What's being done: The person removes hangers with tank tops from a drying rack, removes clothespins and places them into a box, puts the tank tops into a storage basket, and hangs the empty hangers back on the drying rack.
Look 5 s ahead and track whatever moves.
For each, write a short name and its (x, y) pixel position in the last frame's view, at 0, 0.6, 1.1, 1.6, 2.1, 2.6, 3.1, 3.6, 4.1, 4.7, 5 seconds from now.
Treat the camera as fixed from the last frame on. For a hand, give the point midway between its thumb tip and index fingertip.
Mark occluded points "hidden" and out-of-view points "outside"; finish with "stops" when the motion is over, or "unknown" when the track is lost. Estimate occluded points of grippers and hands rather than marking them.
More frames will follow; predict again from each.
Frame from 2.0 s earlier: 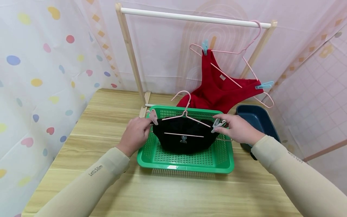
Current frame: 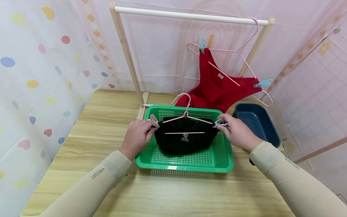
pale grey clothespin: (220, 124) (220, 124) (220, 124) (220, 124) (221, 124) (222, 124) (224, 123) (227, 120) (234, 118) (241, 117) (245, 117)
right hand: (209, 124) (209, 125) (210, 125) (210, 125) (212, 125) (213, 125) (214, 124) (218, 122) (224, 119) (231, 117) (234, 115)

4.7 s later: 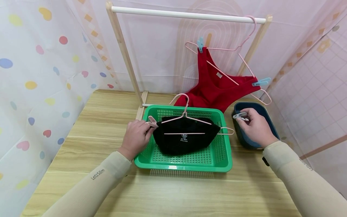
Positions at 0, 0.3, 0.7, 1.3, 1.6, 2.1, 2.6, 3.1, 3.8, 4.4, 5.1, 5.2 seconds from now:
pale grey clothespin: (240, 116) (243, 116) (249, 118) (251, 123) (250, 124) (247, 128) (246, 130) (245, 131) (245, 133) (245, 134) hidden hidden
right hand: (230, 116) (233, 115) (238, 116) (240, 122) (240, 125) (239, 128) (237, 130) stops

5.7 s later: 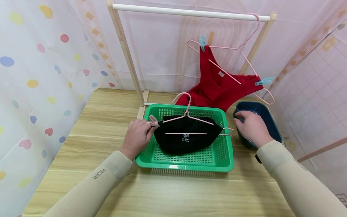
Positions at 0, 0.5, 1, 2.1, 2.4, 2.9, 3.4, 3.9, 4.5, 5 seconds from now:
black tank top: (187, 137) (186, 137) (174, 145) (199, 126) stops
right hand: (226, 117) (193, 123) (158, 128) (142, 122) (142, 123) (143, 126) stops

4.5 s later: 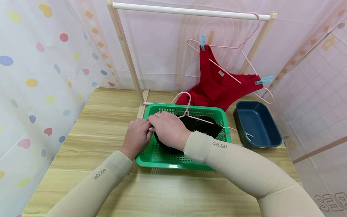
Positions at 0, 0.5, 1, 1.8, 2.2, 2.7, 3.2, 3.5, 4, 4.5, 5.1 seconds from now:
pink clothespin: hidden hidden hidden hidden hidden hidden hidden hidden (156, 122) (162, 122) (181, 121)
black tank top: (199, 125) (199, 125) (199, 125) (199, 126) (200, 126) (199, 126) (200, 126) (200, 126) (201, 126) (174, 145) (180, 138)
right hand: (145, 126) (145, 126) (144, 126) (145, 126) (146, 126) (147, 126) (146, 125) (145, 124) (147, 124) (153, 123) (171, 122)

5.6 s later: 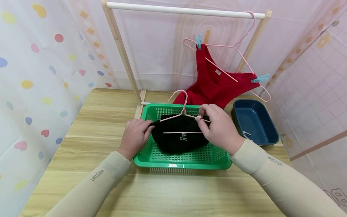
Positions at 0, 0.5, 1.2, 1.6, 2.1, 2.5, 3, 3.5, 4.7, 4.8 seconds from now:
pink clothespin: (200, 116) (227, 109) (249, 114) (250, 120) (250, 127) (250, 130) (250, 131) stops
right hand: (190, 117) (217, 110) (240, 118) (242, 122) (243, 128) (244, 129) (243, 129) (242, 131) stops

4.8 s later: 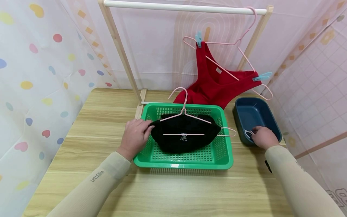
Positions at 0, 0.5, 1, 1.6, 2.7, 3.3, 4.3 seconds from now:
right hand: (243, 133) (243, 133) (243, 134) (244, 132) (236, 119) (219, 118) (201, 125)

